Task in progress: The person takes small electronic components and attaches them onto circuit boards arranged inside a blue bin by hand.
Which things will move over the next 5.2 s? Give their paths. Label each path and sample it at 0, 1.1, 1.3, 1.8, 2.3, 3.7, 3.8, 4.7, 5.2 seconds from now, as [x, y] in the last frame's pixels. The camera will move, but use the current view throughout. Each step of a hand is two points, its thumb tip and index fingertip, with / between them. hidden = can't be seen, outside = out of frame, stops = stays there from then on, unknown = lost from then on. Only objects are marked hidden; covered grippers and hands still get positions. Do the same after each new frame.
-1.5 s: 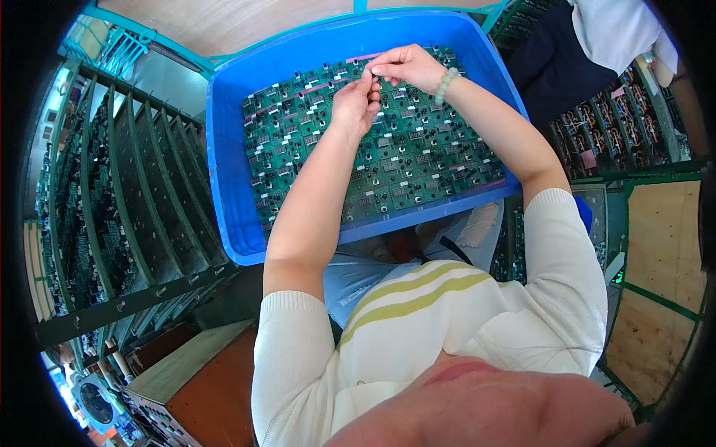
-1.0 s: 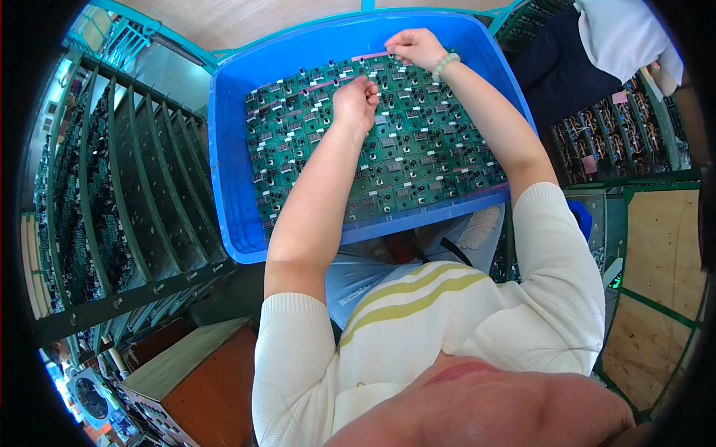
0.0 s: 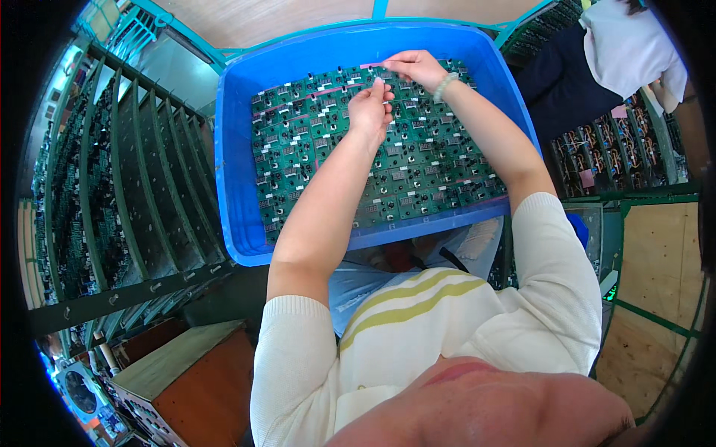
left hand: [383, 80]/[390, 89] [387, 83]/[386, 83] [391, 85]/[391, 89] [384, 85]/[382, 89] [384, 88]/[382, 90] [414, 102]/[419, 108] [414, 102]/[419, 108] [412, 99]/[418, 106] [407, 102]/[413, 105]
right hand: [393, 67]/[390, 67] [386, 69]/[388, 67] [386, 68]/[386, 66] [389, 68]/[389, 66] [387, 64]/[387, 62] [380, 73]/[376, 71] [380, 74]/[377, 72] [379, 70]/[378, 68] [533, 80]/[532, 72]

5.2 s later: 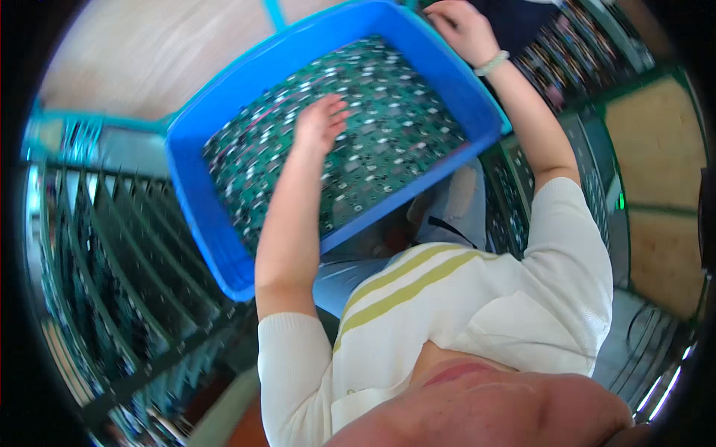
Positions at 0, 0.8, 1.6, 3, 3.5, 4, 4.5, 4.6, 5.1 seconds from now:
handful of small black components: hidden hidden [553, 158] [283, 115] [314, 119] [320, 118] stops
small black electronic component: hidden hidden hidden hidden [333, 50] [331, 51] [326, 61] [325, 62] [326, 51]
left hand: [330, 100]/[338, 100] [293, 116]/[301, 115] [308, 112]/[316, 110] [279, 111]/[290, 102] [304, 103]/[313, 102] [316, 98]/[322, 97] [321, 96]/[324, 97] stops
right hand: [435, 23]/[431, 15] [535, 155]/[542, 147] [559, 151]/[556, 153] [288, 112]/[280, 110] [338, 41]/[332, 51] [331, 48]/[330, 48] [327, 60]/[329, 57] [327, 61]/[329, 59] [324, 51]/[326, 51]

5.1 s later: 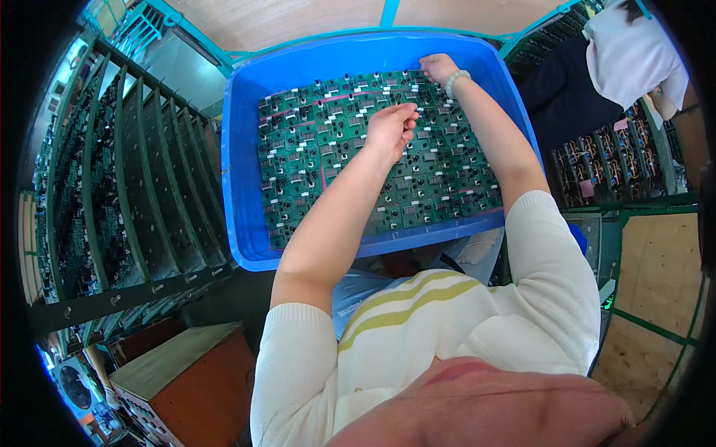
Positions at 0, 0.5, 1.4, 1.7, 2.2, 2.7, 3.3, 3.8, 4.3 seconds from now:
handful of small black components: [404, 125] [407, 127] [406, 127] [405, 127] [407, 126] [390, 119] [397, 127] [401, 127] hidden
small black electronic component: [421, 66] [407, 74] [410, 75] [408, 77] [409, 76] hidden hidden hidden hidden
small black electronic component: hidden hidden hidden hidden hidden [392, 108] [383, 80] stops
left hand: [414, 108]/[415, 107] [418, 111]/[420, 109] [419, 111]/[420, 110] [417, 112]/[418, 110] [416, 111]/[418, 108] [395, 112]/[386, 107] [403, 112]/[405, 112] [408, 111]/[411, 113] unknown
right hand: [419, 65]/[420, 65] [413, 83]/[413, 79] [411, 87]/[416, 84] [411, 88]/[417, 82] [412, 82]/[416, 79] [401, 110]/[395, 111] [385, 85]/[386, 82] stops

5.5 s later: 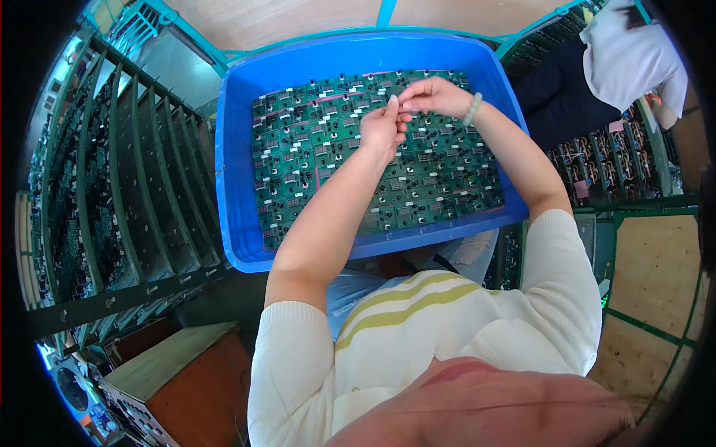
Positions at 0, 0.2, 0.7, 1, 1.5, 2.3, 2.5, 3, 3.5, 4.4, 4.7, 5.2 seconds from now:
handful of small black components: [396, 126] [406, 135] [406, 131] [407, 130] [411, 131] [404, 131] [404, 132] [410, 133] stops
small black electronic component: [398, 104] [412, 115] [437, 72] [431, 75] [432, 78] hidden hidden hidden hidden hidden hidden hidden
small black electronic component: hidden hidden hidden hidden hidden [415, 97] [434, 80] [433, 82] hidden hidden hidden hidden
left hand: [398, 99]/[406, 109] [412, 114]/[422, 124] [415, 108]/[419, 122] [418, 113]/[423, 118] [425, 116]/[425, 119] [406, 103]/[413, 117] [410, 115]/[414, 117] [423, 114]/[425, 120] [425, 114]/[426, 115] [417, 124]/[422, 119] [421, 112]/[424, 117] [425, 112]/[426, 118]
right hand: [409, 106]/[403, 106] [420, 123]/[413, 117] [437, 78]/[435, 77] [434, 78]/[436, 76] [435, 79]/[438, 77] [423, 96]/[419, 96] [437, 79]/[438, 78] [435, 81]/[442, 79] [438, 81]/[443, 76] [447, 77]/[449, 72] [443, 75]/[445, 72] [441, 75]/[443, 72]

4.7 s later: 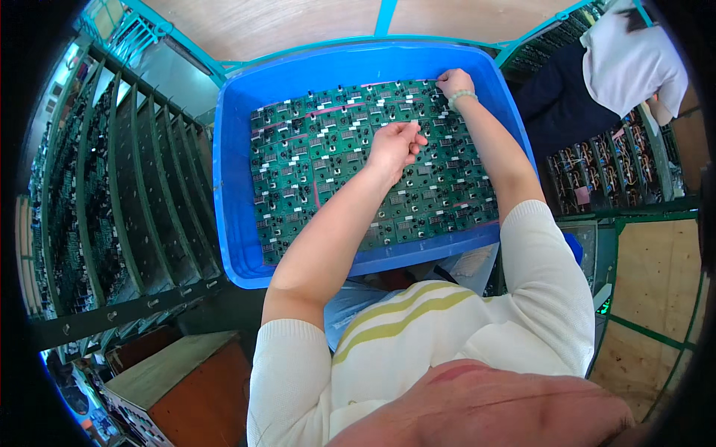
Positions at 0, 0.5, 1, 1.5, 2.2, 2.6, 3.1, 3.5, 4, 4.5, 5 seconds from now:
handful of small black components: [409, 145] [410, 145] [403, 144] [411, 147] [409, 143] [400, 142] [388, 141] [380, 141] [385, 142] [386, 144] [391, 141]
small black electronic component: hidden hidden [411, 125] [460, 84] [450, 86] hidden hidden hidden hidden hidden hidden
small black electronic component: hidden hidden hidden hidden hidden hidden hidden [399, 121] [410, 123] [417, 116] [438, 110]
left hand: [417, 125]/[420, 130] [422, 126]/[422, 131] [410, 116]/[410, 133] [415, 133]/[423, 135] [424, 128]/[426, 134] [441, 122]/[437, 129] [420, 119]/[419, 116] [397, 123]/[391, 113] [402, 124]/[402, 123] [399, 133]/[402, 126] [401, 130]/[404, 123]
right hand: [440, 85]/[442, 81] [438, 85]/[440, 82] [422, 131]/[416, 126] [458, 87]/[459, 86] [457, 87]/[459, 87] [463, 83]/[463, 78] [436, 117]/[431, 113] [411, 134]/[408, 127] [414, 130]/[414, 125] [420, 125]/[421, 121] [443, 115]/[441, 111]

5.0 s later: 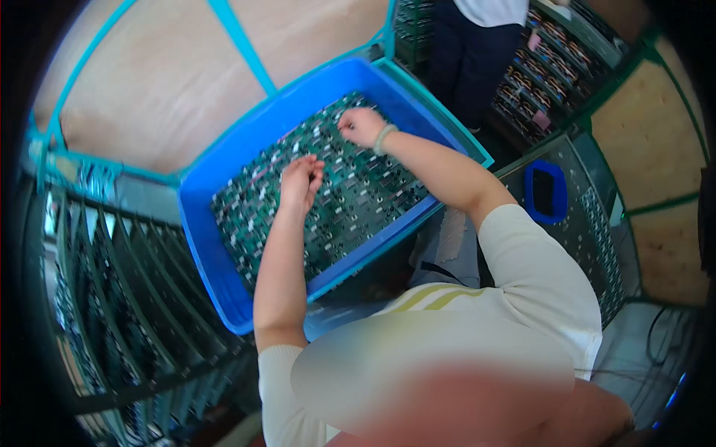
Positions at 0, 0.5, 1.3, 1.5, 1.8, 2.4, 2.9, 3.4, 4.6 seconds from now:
left hand: [313, 164]/[315, 157] [321, 154]/[328, 161] [339, 160]/[342, 162] [339, 160]/[343, 161] [341, 159]/[345, 161] [346, 159]/[349, 160] [347, 160]/[348, 161] [349, 162]/[351, 159] [279, 157]/[283, 155]
right hand: [346, 132]/[344, 129] [360, 91]/[363, 90] [363, 87]/[364, 86] [363, 87]/[364, 86] [358, 85]/[361, 87] [362, 89]/[360, 88] [364, 99]/[363, 97] [362, 74]/[354, 71] [450, 350]/[393, 384]

